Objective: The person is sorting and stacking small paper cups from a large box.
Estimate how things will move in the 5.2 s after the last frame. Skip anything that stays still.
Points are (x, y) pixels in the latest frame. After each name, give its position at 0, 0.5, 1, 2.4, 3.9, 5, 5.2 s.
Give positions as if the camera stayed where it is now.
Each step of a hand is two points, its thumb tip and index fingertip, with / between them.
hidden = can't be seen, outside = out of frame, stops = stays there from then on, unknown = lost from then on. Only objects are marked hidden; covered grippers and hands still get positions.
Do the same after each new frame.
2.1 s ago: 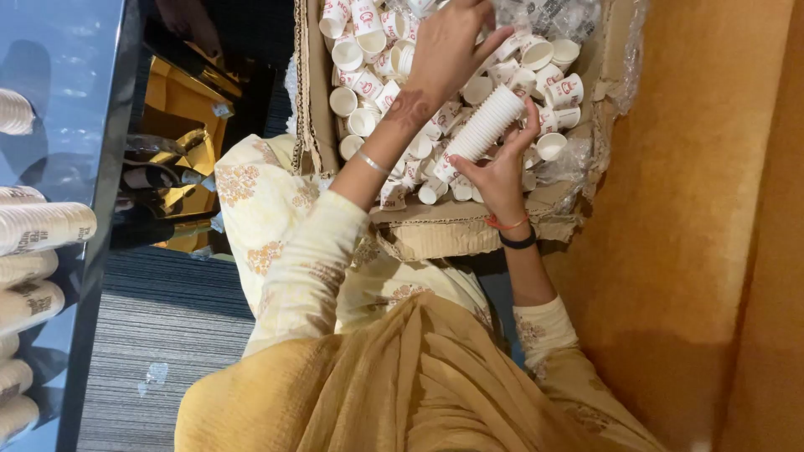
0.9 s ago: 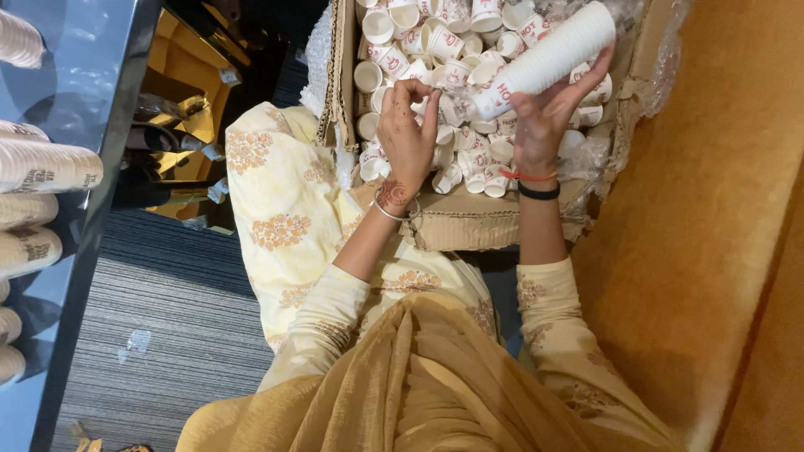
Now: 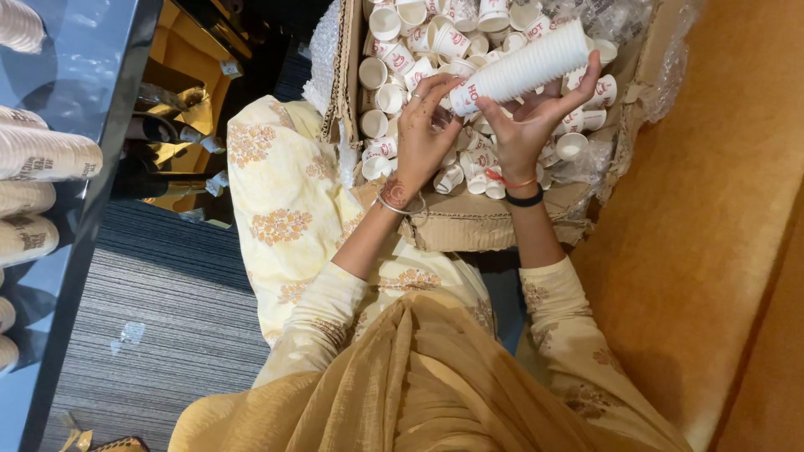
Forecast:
stack of white paper cups: (520, 69) (493, 88) (453, 103) (442, 109) (449, 107) (434, 106) (437, 105)
clear printed plastic sleeve: (443, 110) (442, 107) (458, 60) (413, 68) (414, 59) (421, 64) (426, 63)
left hand: (458, 119)/(460, 80) (455, 116)/(455, 70) (452, 112)/(442, 63) (420, 93)/(417, 73) (415, 84)/(382, 69) (439, 102)/(447, 102) (447, 109)/(449, 103)
right hand: (481, 97)/(589, 62) (461, 111)/(533, 98) (461, 132)/(465, 108) (458, 115)/(468, 95) (482, 116)/(469, 98) (462, 133)/(435, 92) (463, 125)/(445, 96)

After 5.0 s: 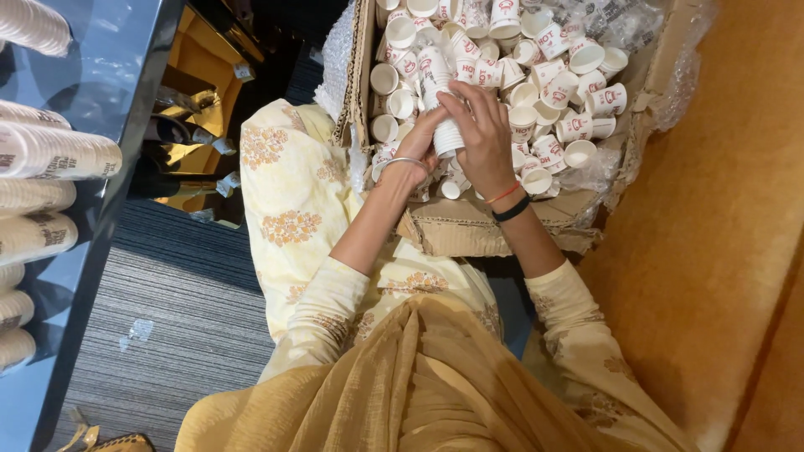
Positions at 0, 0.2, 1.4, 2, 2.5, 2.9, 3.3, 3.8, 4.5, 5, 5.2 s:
stack of white paper cups: (442, 107) (446, 106) (452, 94) (456, 101) (452, 94) (451, 90) (456, 89) (454, 90) (465, 95) (461, 94) (456, 91)
clear printed plastic sleeve: (431, 65) (435, 64) (450, 67) (452, 74) (444, 76) (457, 69) (463, 69) (468, 75) (481, 81) (478, 80) (468, 76)
left hand: (448, 104)/(455, 104) (455, 110)/(457, 105) (462, 115)/(468, 119) (450, 92)/(472, 109) (448, 94)/(425, 74) (439, 90)/(438, 61) (448, 125)/(445, 62) (446, 111)/(443, 69) (459, 117)/(463, 77) (452, 109)/(455, 78) (449, 109)/(449, 76)
right hand: (470, 133)/(445, 92) (471, 126)/(454, 97) (479, 128)/(458, 93) (474, 122)/(467, 118) (473, 110)/(480, 103) (462, 113)/(462, 97) (470, 109)/(472, 95) (459, 118)/(465, 105) (470, 122)/(479, 123) (472, 112)/(476, 110) (467, 108)/(471, 98)

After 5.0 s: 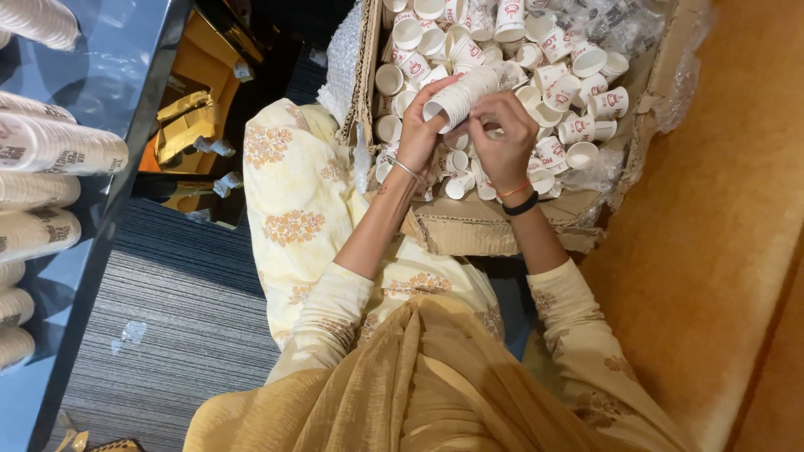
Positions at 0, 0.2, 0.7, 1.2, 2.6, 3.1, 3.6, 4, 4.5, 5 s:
clear printed plastic sleeve: (480, 82) (470, 77) (467, 78) (469, 77) (450, 78) (455, 79) (476, 85) (467, 80) stops
left hand: (454, 110)/(457, 80) (450, 110)/(451, 77) (448, 117)/(452, 81) (442, 108)/(442, 91) (453, 110)/(434, 107) (443, 112)/(426, 104) (446, 118)/(433, 107) (446, 112)/(436, 102) (453, 111)/(440, 102) (453, 116)/(443, 104)

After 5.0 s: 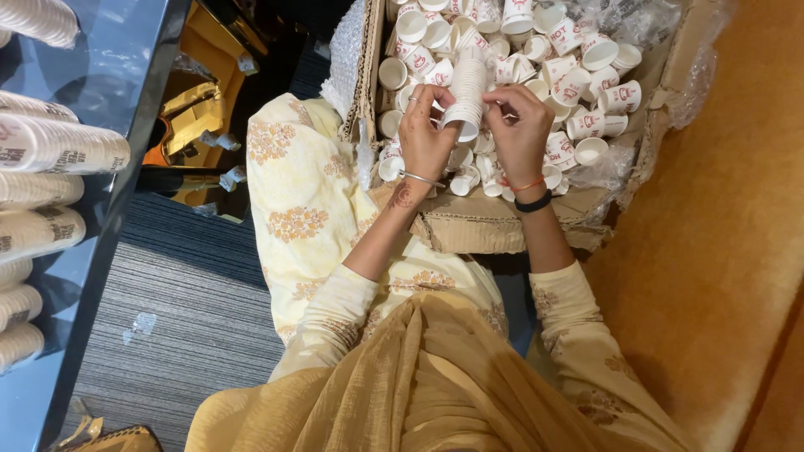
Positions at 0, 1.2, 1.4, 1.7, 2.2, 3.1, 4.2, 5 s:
left hand: (458, 113)/(448, 102) (444, 112)/(436, 106) (445, 112)/(437, 106) (444, 115)/(439, 107) (444, 111)/(436, 105) (448, 110)/(438, 107) (458, 114)/(450, 88) (448, 121)/(461, 88)
right hand: (493, 105)/(486, 94) (475, 109)/(478, 93) (476, 108)/(477, 101) (483, 107)/(482, 106) (477, 114)/(475, 103) (477, 111)/(476, 100) (475, 112)/(482, 108) (478, 113)/(482, 114)

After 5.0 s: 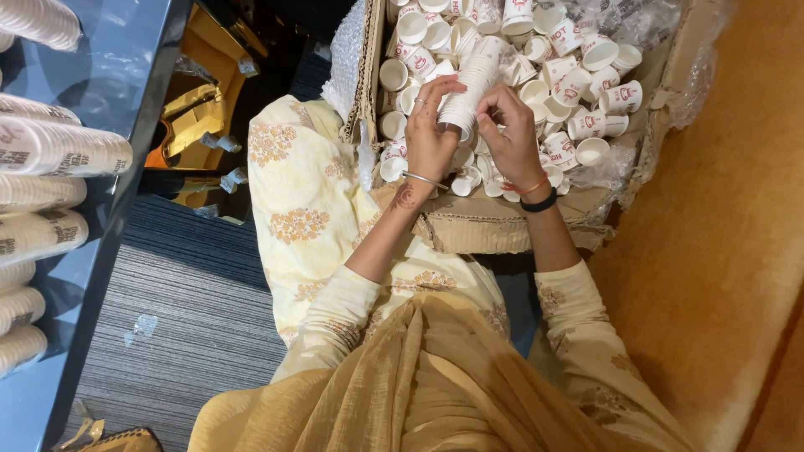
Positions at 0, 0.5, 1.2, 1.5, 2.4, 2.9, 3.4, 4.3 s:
stack of white paper cups: (470, 90) (464, 91) (459, 86) (461, 86) (455, 91) (446, 90) (455, 91) (462, 88)
clear printed plastic sleeve: (477, 75) (466, 74) (464, 71) (466, 71) (453, 76) (446, 76) (462, 79) (464, 74)
left hand: (449, 121)/(462, 88) (448, 120)/(463, 86) (445, 109)/(446, 81) (447, 109)/(448, 82) (440, 117)/(454, 85) (432, 116)/(444, 86) (432, 106)/(439, 84) (445, 113)/(452, 85)
right hand: (478, 113)/(483, 114) (478, 106)/(482, 102) (472, 110)/(477, 100) (473, 110)/(476, 102) (482, 113)/(480, 103) (467, 122)/(467, 106) (466, 124)/(468, 118) (481, 110)/(481, 104)

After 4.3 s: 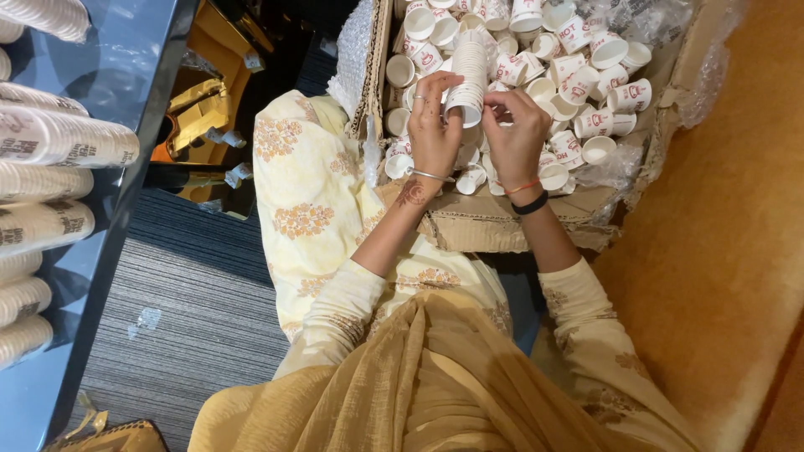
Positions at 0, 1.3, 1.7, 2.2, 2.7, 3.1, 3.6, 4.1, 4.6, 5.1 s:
stack of white paper cups: (467, 83) (467, 96) (468, 97) (471, 97) (472, 106) (474, 112) (474, 123) (480, 126) (475, 133) (476, 135)
clear printed plastic sleeve: (470, 69) (463, 111) (466, 110) (467, 110) (473, 115) (474, 117) (475, 121) (481, 122) (476, 130) (478, 131)
left hand: (450, 108)/(457, 80) (457, 110)/(446, 51) (459, 93)/(460, 63) (459, 91)/(456, 66) (466, 97)/(467, 68) (472, 101)/(469, 78) (475, 101)/(474, 80) stops
right hand: (486, 106)/(486, 99) (474, 120)/(487, 115) (473, 112)/(481, 109) (472, 111)/(480, 109) (477, 102)/(479, 89) (498, 97)/(497, 93) (502, 89)/(501, 80) (513, 86)/(514, 87) (499, 94)/(497, 90) (508, 91)/(507, 89)

